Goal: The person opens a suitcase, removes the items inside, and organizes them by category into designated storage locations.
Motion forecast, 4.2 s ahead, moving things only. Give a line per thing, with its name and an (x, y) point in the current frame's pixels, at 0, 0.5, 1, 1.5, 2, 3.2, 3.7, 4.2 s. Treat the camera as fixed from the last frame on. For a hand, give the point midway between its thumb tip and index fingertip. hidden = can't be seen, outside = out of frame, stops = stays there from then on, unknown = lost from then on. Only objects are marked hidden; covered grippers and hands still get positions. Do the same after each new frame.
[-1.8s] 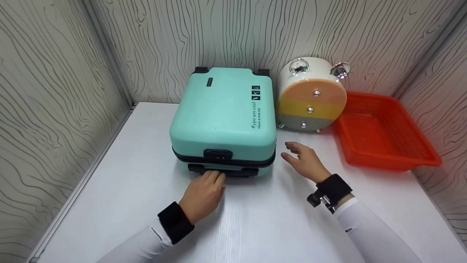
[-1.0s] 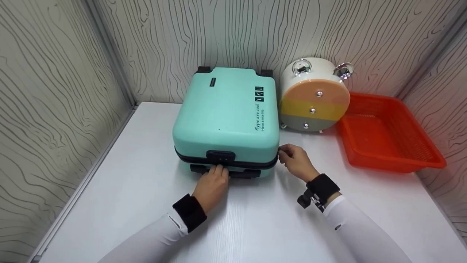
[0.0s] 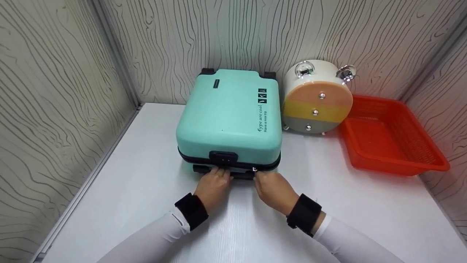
mint green suitcase: (230, 122) (230, 123) (231, 124) (231, 124) (234, 125) (245, 130) (243, 130) (242, 135)
left hand: (235, 180) (236, 181) (246, 183) (241, 183) (208, 180) (202, 189) (200, 191) (191, 193)
right hand: (263, 187) (251, 182) (257, 183) (262, 182) (268, 182) (255, 188) (245, 189) (244, 200)

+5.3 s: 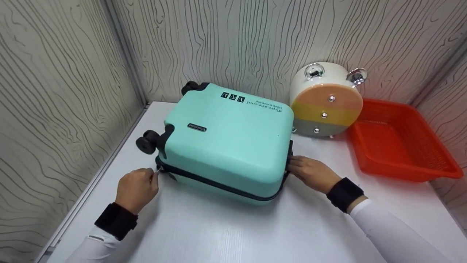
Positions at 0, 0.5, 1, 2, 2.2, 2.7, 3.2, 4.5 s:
mint green suitcase: (228, 142) (224, 137) (225, 137) (221, 138) (225, 136) (232, 135) (232, 135) (232, 131)
left hand: (159, 185) (161, 183) (167, 144) (206, 182) (229, 178) (280, 173) (215, 147) (195, 152)
right hand: (293, 176) (290, 162) (282, 172) (273, 157) (272, 151) (288, 134) (285, 179) (277, 185)

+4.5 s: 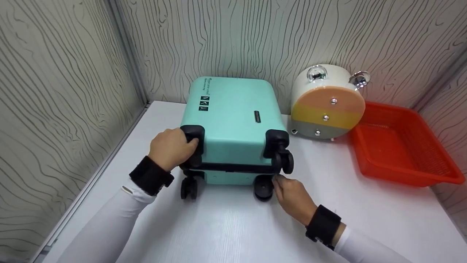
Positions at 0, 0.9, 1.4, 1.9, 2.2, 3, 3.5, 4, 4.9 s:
left hand: (196, 152) (196, 151) (192, 150) (192, 180) (198, 183) (178, 178) (173, 164) (215, 156) (270, 140)
right hand: (278, 187) (205, 187) (202, 184) (269, 155) (283, 159) (283, 159) (281, 160) (283, 163) (280, 138)

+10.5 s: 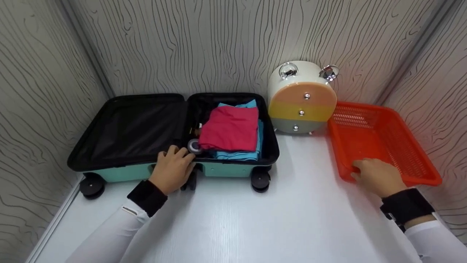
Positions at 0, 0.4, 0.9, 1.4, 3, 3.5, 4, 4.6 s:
red plastic basket: (379, 145) (375, 184) (350, 191) (344, 195) (345, 189) stops
folded pink garment: (231, 129) (231, 129) (231, 129) (231, 129) (233, 127) (233, 127) (233, 121) (256, 116)
right hand: (356, 182) (335, 226) (323, 261) (320, 259) (253, 140) (252, 140) (254, 128) (278, 115)

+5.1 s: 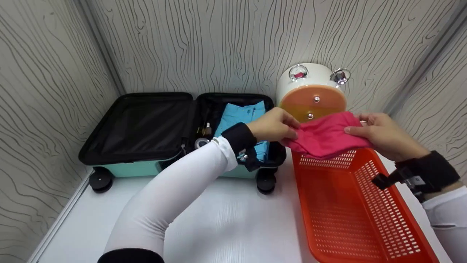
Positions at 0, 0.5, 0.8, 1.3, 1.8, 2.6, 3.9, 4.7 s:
folded pink garment: (325, 135) (359, 166) (349, 202) (346, 210) (335, 217) stops
left hand: (305, 139) (339, 174) (328, 211) (326, 220) (327, 200) (248, 155) (224, 190) (235, 148)
right hand: (348, 134) (378, 168) (369, 199) unknown

